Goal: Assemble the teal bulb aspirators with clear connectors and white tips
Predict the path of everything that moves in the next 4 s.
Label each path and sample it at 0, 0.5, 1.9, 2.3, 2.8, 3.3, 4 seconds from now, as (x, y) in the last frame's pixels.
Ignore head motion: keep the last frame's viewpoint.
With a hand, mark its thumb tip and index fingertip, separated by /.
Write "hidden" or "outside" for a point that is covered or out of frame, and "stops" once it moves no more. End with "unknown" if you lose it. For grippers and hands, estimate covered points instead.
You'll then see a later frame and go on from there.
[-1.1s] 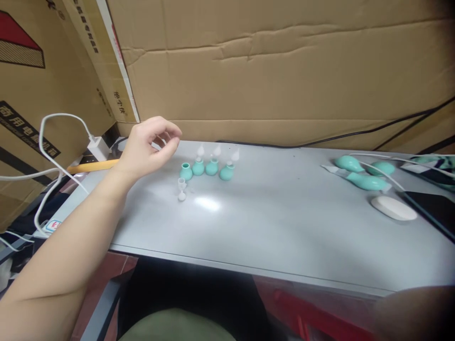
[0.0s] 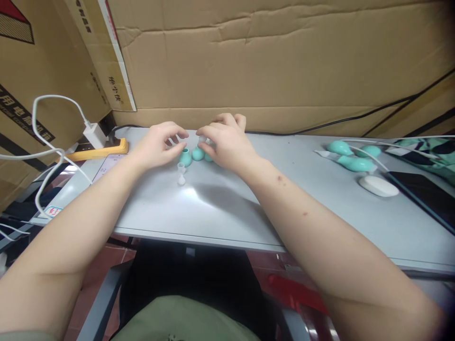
teal bulb: (198, 153) (205, 130) (192, 143) (185, 131) (200, 148) (200, 157) (204, 158)
white pointed tip: (212, 127) (227, 119) (214, 142) (226, 130) (227, 140) (220, 145) (211, 147)
clear connector: (207, 135) (218, 123) (207, 140) (217, 130) (215, 143) (208, 149) (202, 150)
left hand: (184, 145)/(188, 140) (198, 149)/(204, 126) (205, 149)/(201, 141) (195, 134)/(197, 124) (208, 151)/(209, 144) (204, 157)/(203, 157) (206, 156)/(210, 144)
right hand: (203, 140)/(196, 136) (220, 127)/(220, 114) (210, 132)/(213, 141) (223, 115)/(228, 128) (207, 143)/(222, 140) (202, 149)/(215, 149) (201, 151)/(203, 152)

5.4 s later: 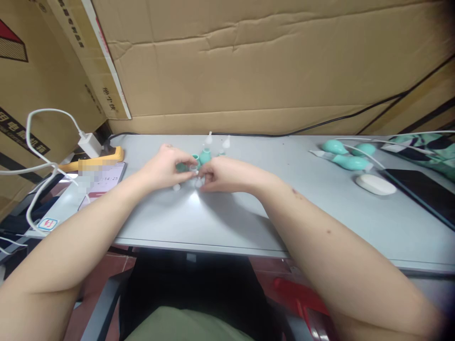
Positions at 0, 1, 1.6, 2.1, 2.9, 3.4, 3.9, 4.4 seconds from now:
teal bulb: (205, 156) (207, 148) (195, 154) (194, 155) (209, 165) stops
white pointed tip: (208, 140) (217, 131) (220, 139) (260, 110) (235, 133) (227, 140) (217, 141) (214, 154)
clear connector: (207, 148) (212, 137) (208, 144) (251, 114) (223, 135) (215, 143) (205, 145) (206, 155)
left hand: (194, 174)/(195, 170) (198, 167)/(200, 160) (204, 154)/(194, 162) (202, 154)/(199, 160) (212, 162)/(210, 162) (210, 165)/(205, 167) (208, 155)/(210, 150) (205, 160)/(197, 164)
right hand: (205, 189)/(203, 186) (213, 135)/(211, 131) (194, 135)/(211, 139) (252, 88)/(256, 109) (216, 132)/(226, 136) (212, 141)/(219, 144) (199, 145)/(209, 141) (208, 156)/(218, 157)

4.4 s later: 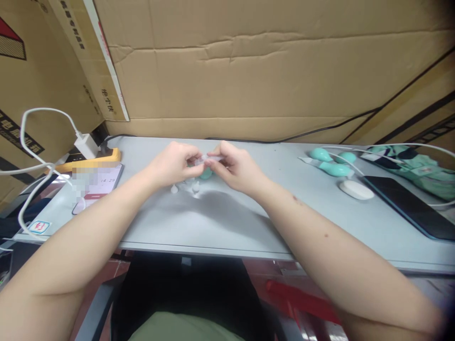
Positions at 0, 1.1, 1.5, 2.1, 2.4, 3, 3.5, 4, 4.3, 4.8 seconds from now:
teal bulb: (218, 166) (218, 166) (218, 166) (218, 166) (218, 166) (218, 166) (233, 143) (212, 165) (206, 158) (230, 162)
white pointed tip: (212, 158) (207, 186) stops
white pointed tip: (223, 148) (223, 148) (223, 148) (223, 148) (223, 148) (238, 139) (251, 131) (232, 159) (272, 132) (259, 140)
clear connector: (204, 158) (200, 157) (202, 156) (208, 165) (206, 174) (207, 180) stops
clear connector: (221, 156) (221, 156) (221, 156) hidden hidden hidden (241, 136) (218, 162) (259, 130) (246, 142)
left hand: (203, 164)/(195, 167) (199, 163)/(202, 157) (200, 161)/(203, 154) (207, 171)/(207, 165) (206, 165)/(206, 157) (202, 164)/(205, 159) (205, 163)/(209, 153) (214, 167)/(203, 168) (215, 157)/(208, 158) (228, 166)/(229, 162)
right hand: (206, 160)/(216, 161) (205, 188)/(210, 186) (214, 191)/(214, 189) (208, 168)/(214, 159) (207, 173)/(211, 173) (220, 154)/(220, 156) (235, 134)/(242, 137) (216, 153)/(223, 163) (265, 110)/(261, 134) (243, 130)/(254, 142)

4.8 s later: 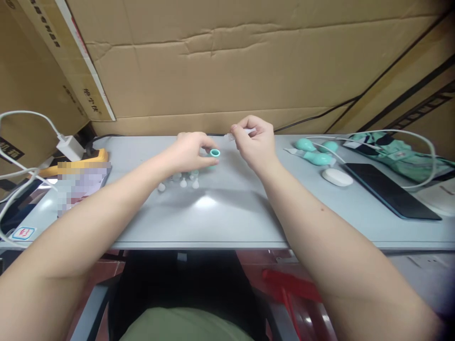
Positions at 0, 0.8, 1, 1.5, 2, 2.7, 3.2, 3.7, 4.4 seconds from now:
teal bulb: (213, 157) (209, 161) (208, 162) (205, 166) stops
white pointed tip: (240, 134) (201, 157) (198, 158) (209, 180) (208, 186) stops
clear connector: (230, 136) (194, 158) (191, 158) (177, 151) (185, 161) (191, 161) (190, 165) stops
left hand: (214, 161)/(214, 158) (192, 163)/(196, 159) (189, 162)/(192, 160) (177, 155)/(178, 144) (187, 166)/(184, 164) (196, 163)/(190, 164) stops
right hand: (225, 125)/(236, 136) (188, 163)/(196, 157) (192, 162)/(202, 161) (206, 187)/(210, 185) (203, 174)/(209, 174) (199, 164)/(198, 168) stops

